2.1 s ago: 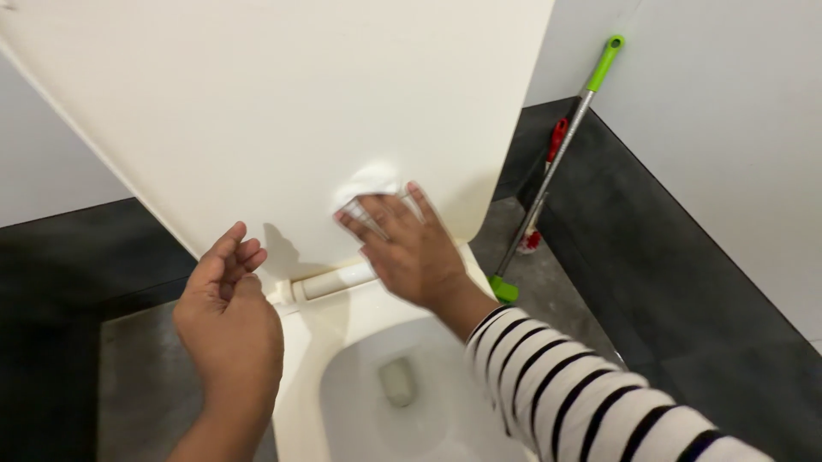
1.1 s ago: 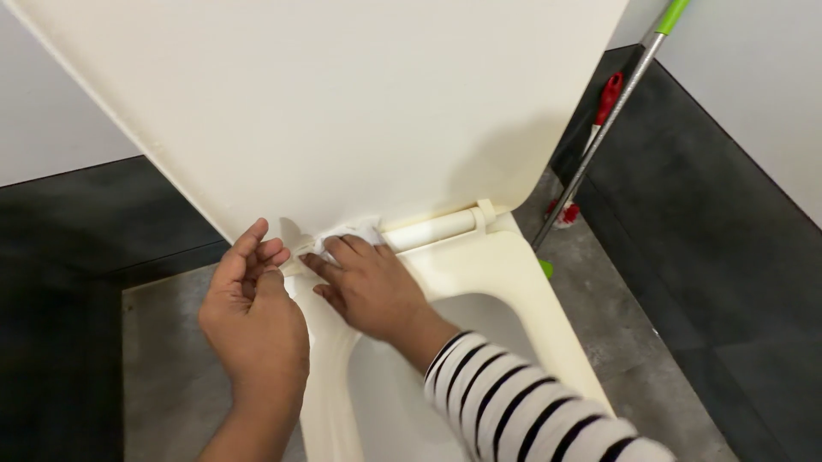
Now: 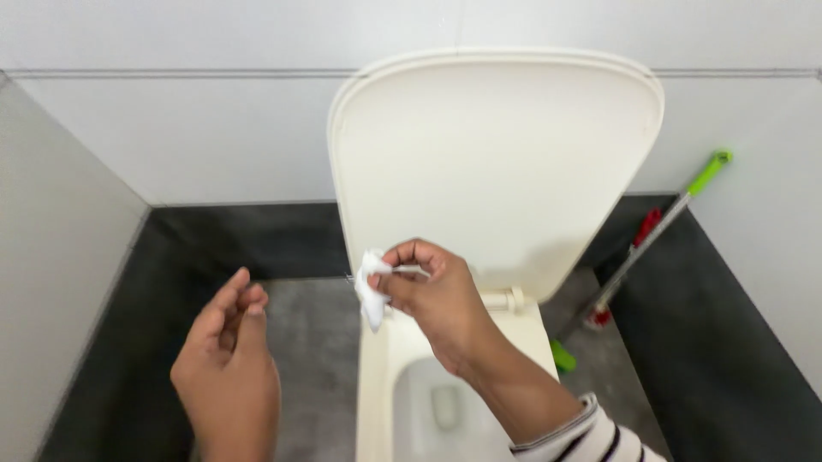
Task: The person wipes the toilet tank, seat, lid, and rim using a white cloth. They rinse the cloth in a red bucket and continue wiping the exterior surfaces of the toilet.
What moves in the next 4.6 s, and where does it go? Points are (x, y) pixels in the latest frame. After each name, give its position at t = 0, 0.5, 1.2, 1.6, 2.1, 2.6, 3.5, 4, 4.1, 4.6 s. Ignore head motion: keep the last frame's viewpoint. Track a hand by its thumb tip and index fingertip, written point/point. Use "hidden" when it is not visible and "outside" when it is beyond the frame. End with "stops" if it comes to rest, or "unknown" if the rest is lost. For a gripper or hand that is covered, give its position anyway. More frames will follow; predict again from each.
small crumpled white wipe: (372, 287) outside (366, 67) (385, 128) (180, 11) hidden hidden hidden hidden hidden
left hand: (254, 307)/(241, 277) outside/(9, 10) (273, 84)/(272, 89) (309, 107)/(308, 107) (42, 52)/(62, 68) unknown
right hand: (371, 276)/(380, 266) outside (388, 102)/(396, 96) (410, 156)/(403, 141) outside unknown

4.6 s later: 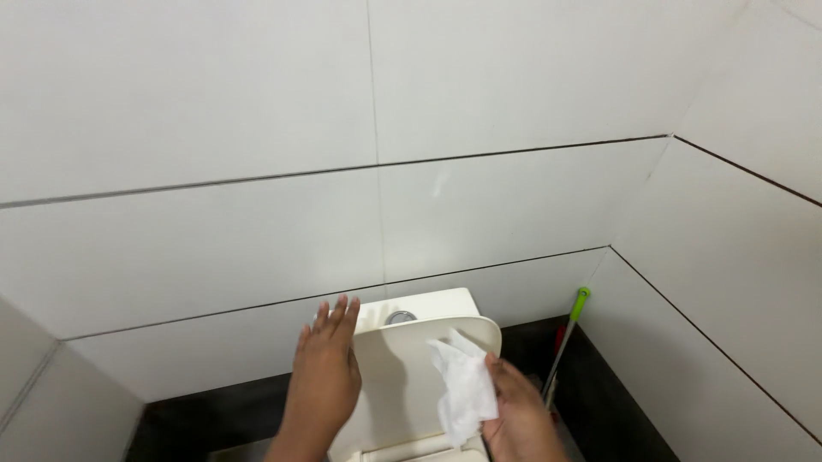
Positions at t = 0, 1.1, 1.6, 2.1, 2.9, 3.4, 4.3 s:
white wipe sheet: (465, 388) (368, 349) (455, 343) (376, 366) (363, 389) (452, 373) (447, 379)
left hand: (344, 342)/(356, 295) (298, 398)/(278, 380) (320, 416)/(313, 399) (322, 430)/(318, 414) (334, 406)/(331, 387) (354, 415)/(351, 396) (339, 439)/(335, 422)
right hand: (492, 352)/(465, 349) (365, 383)/(355, 345) (405, 348)/(442, 314) (378, 410)/(372, 362) (355, 435)/(351, 389) (426, 377)/(455, 347) (433, 399)/(443, 366)

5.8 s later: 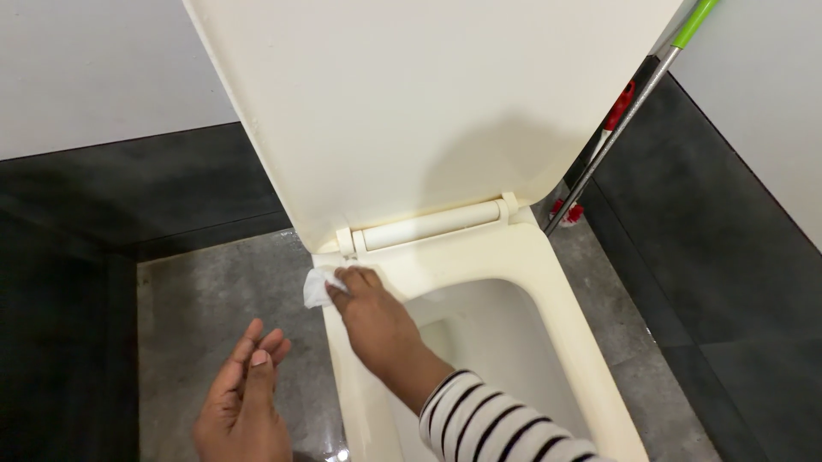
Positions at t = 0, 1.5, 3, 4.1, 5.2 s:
white wipe sheet: (326, 284) (434, 257) (517, 290) (584, 370) (632, 461)
left hand: (260, 357)/(258, 336) (355, 321)/(346, 299) (498, 309)/(480, 283) (558, 442)/(535, 402) outside
right hand: (344, 307)/(331, 286) (445, 276)/(442, 277) (530, 311)/(525, 308) (603, 389)/(585, 371) outside

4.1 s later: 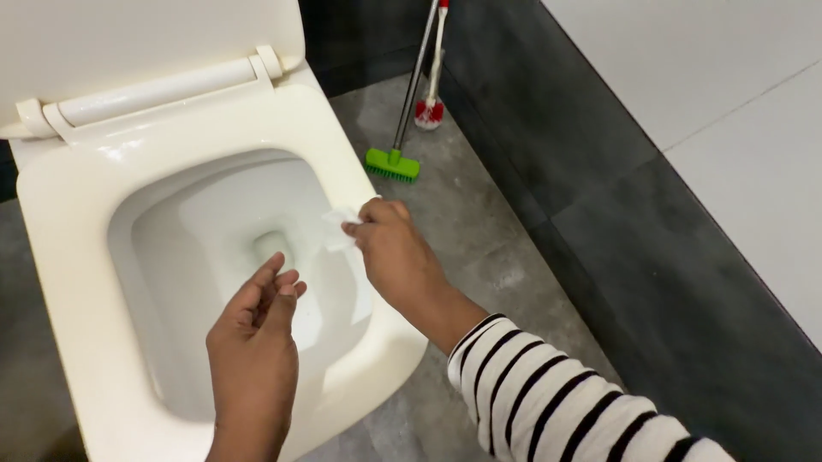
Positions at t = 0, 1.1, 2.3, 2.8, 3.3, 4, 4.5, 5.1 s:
white wipe sheet: (342, 227) (390, 305) (310, 390) (286, 395) (212, 441) outside outside (3, 378)
left hand: (289, 291)/(282, 264) (326, 367)/(316, 331) (249, 455)/(238, 403) outside/(175, 423) outside outside outside outside
right hand: (360, 242)/(347, 230) (413, 323)/(398, 307) (330, 430)/(325, 410) (288, 429)/(299, 415) outside outside outside (71, 381)/(45, 385)

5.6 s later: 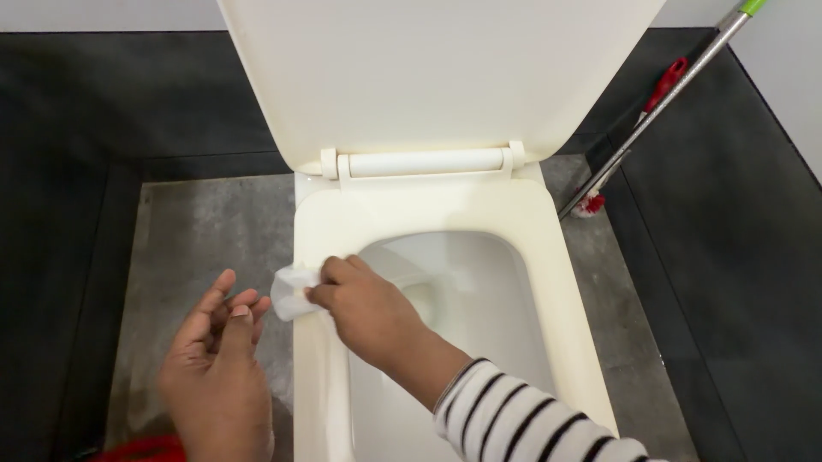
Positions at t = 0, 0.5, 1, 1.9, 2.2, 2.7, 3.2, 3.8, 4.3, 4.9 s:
white wipe sheet: (295, 291) (377, 201) (415, 190) (556, 319) (576, 384) outside (542, 457) outside outside (301, 445)
left hand: (244, 308)/(234, 278) (274, 280)/(265, 254) (336, 255)/(329, 227) (493, 356)/(480, 316) (507, 459)/(490, 410) outside outside outside/(390, 442) outside (186, 457)/(181, 416)
right hand: (325, 304)/(309, 297) (396, 211)/(391, 207) (441, 206)/(429, 192) (585, 336)/(564, 321) (602, 402)/(581, 385) outside (574, 438)/(559, 431) outside outside outside/(319, 443)

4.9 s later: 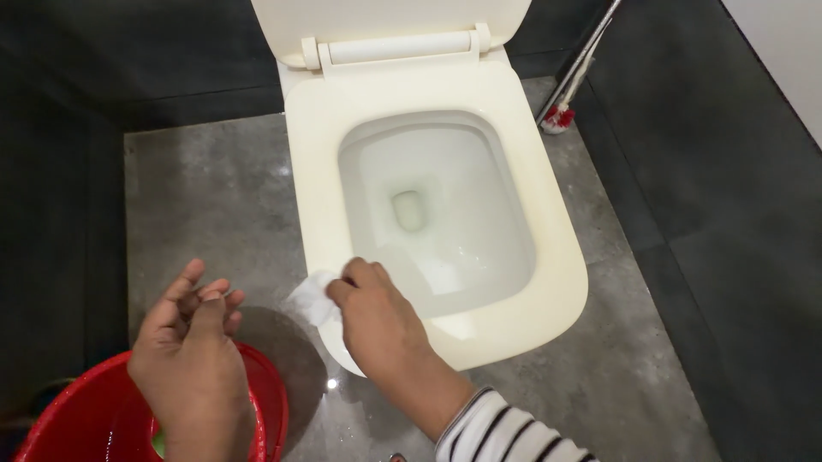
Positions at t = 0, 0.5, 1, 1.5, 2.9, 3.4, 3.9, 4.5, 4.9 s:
white wipe sheet: (315, 298) (297, 241) (288, 186) (299, 103) (506, 201) outside outside outside outside
left hand: (216, 297)/(207, 270) (224, 251)/(223, 230) (232, 210)/(233, 195) (232, 174)/(231, 161) (409, 131)/(407, 117) outside outside outside outside
right hand: (352, 311)/(331, 298) (326, 247)/(314, 240) (313, 188)/(304, 183) (333, 111)/(325, 107) (534, 207)/(519, 200) outside outside outside outside

